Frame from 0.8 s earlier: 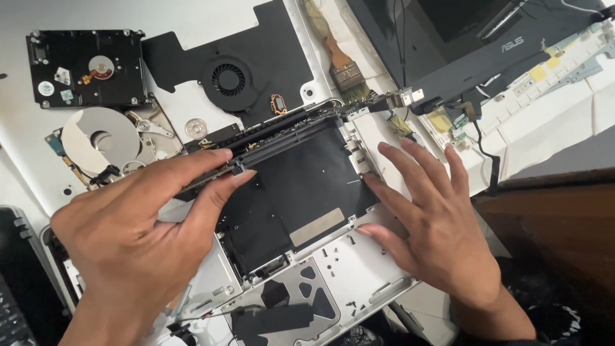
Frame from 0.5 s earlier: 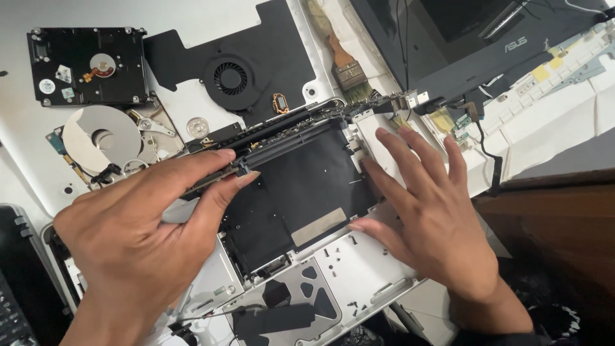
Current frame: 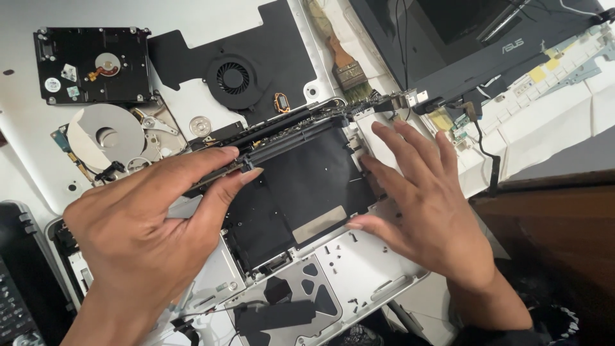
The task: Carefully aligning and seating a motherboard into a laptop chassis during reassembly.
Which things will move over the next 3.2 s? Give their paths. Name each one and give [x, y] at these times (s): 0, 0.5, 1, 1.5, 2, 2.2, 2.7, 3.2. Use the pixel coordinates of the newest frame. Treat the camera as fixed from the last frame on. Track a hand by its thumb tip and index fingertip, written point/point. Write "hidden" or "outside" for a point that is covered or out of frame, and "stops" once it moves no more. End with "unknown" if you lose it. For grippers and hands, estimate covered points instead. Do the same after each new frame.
left hand: [255, 167]/[224, 152] [255, 167]/[224, 153] [255, 167]/[224, 153] [255, 168]/[224, 153] [253, 167]/[224, 155] [256, 171]/[224, 154] [253, 165]/[223, 152] [240, 162]/[222, 153]
right hand: [346, 228]/[360, 157] [343, 231]/[361, 158] [348, 239]/[357, 161] [346, 240]/[355, 161] [339, 240]/[355, 153] [341, 246]/[353, 154] [366, 241]/[372, 167] [378, 297]/[382, 204]

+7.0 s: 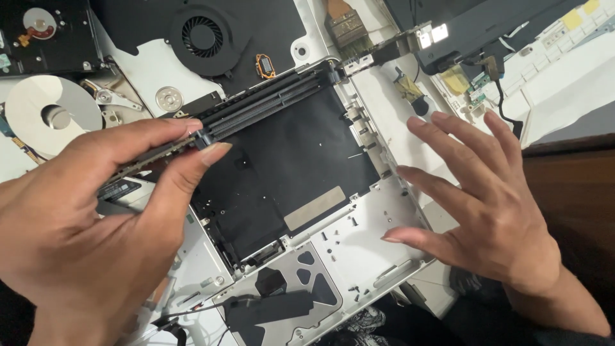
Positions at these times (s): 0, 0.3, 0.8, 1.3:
black laptop motherboard: hidden [286, 128] [255, 77] [231, 45]
pen-shaped tool wrapped in yellow tape: [408, 89] [408, 89] [419, 97] [557, 174]
right hand: [382, 239]/[404, 177] [421, 159]/[431, 139] [419, 122]/[412, 83] [515, 171]/[518, 140]

